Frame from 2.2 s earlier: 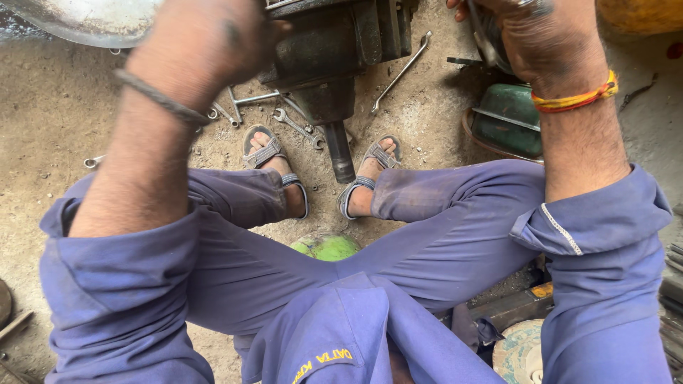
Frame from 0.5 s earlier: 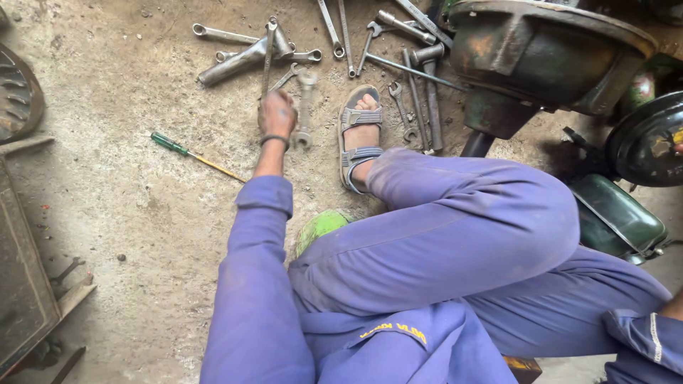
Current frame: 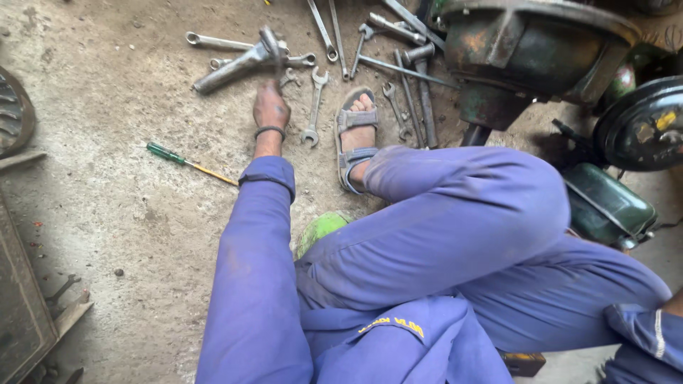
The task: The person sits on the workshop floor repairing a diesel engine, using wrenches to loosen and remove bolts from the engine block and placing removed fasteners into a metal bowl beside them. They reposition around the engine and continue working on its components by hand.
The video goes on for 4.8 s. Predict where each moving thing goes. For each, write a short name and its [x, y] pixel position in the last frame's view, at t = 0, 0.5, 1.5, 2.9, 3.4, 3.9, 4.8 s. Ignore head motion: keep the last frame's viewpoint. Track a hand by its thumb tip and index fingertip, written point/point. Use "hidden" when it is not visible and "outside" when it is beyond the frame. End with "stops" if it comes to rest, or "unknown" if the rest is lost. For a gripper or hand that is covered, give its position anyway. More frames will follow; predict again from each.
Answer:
long ring spanner: [228, 44] [228, 44] [268, 69] outside outside outside outside
slim ring spanner: [274, 59] [297, 80] [297, 80] hidden hidden hidden hidden
grey metal pipe with elbow: [239, 65] [248, 63] outside hidden hidden hidden hidden
left hand: [277, 93]/[280, 85] [249, 69]/[232, 53] [271, 75]/[248, 59] outside outside outside outside

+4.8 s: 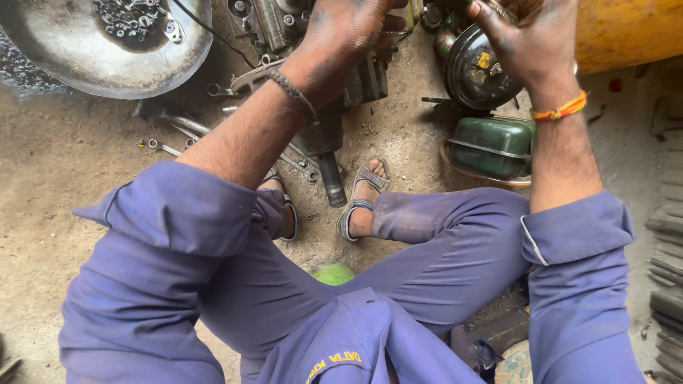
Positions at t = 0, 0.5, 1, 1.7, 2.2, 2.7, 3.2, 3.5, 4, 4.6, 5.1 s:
long ring spanner: [497, 11] outside outside [440, 49] [460, 32] [460, 39] [477, 18] [453, 4] [483, 70] outside outside
left hand: outside outside outside/[374, 25] [386, 6]/[389, 18] [387, 7]/[389, 15] [392, 19]/[390, 9] [440, 56]/[406, 63] [422, 49]/[386, 59] outside outside outside
right hand: [481, 12]/[489, 1] [465, 2]/outside [462, 0]/outside [440, 29]/[418, 39] [459, 19]/[441, 28] [453, 65]/[451, 28] [497, 19]/outside [439, 40]/outside [443, 49]/[435, 49] outside outside

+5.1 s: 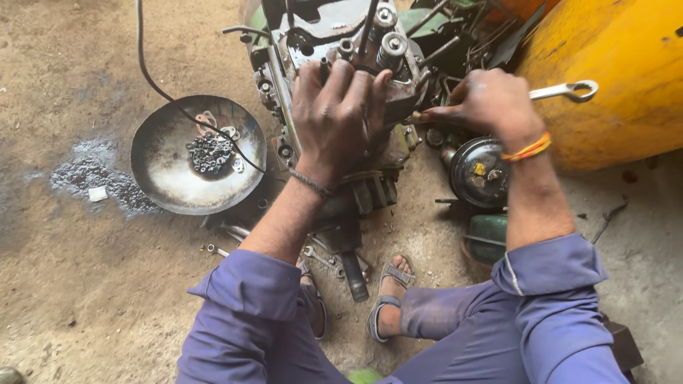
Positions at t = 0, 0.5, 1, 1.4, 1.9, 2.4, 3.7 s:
long ring spanner: [507, 99] [491, 124] [493, 137] [478, 164] [431, 199] [455, 194] [487, 181]
left hand: [385, 69]/[361, 90] [384, 65]/[364, 86] [382, 68]/[364, 83] [358, 87]/[351, 73] [351, 96]/[349, 78] unknown
right hand: [429, 119]/[455, 108] [416, 124]/[433, 128] [419, 124]/[424, 125] [414, 128]/[419, 138] [409, 134]/[406, 137] [410, 149]/[402, 138] [415, 135]/[410, 129]

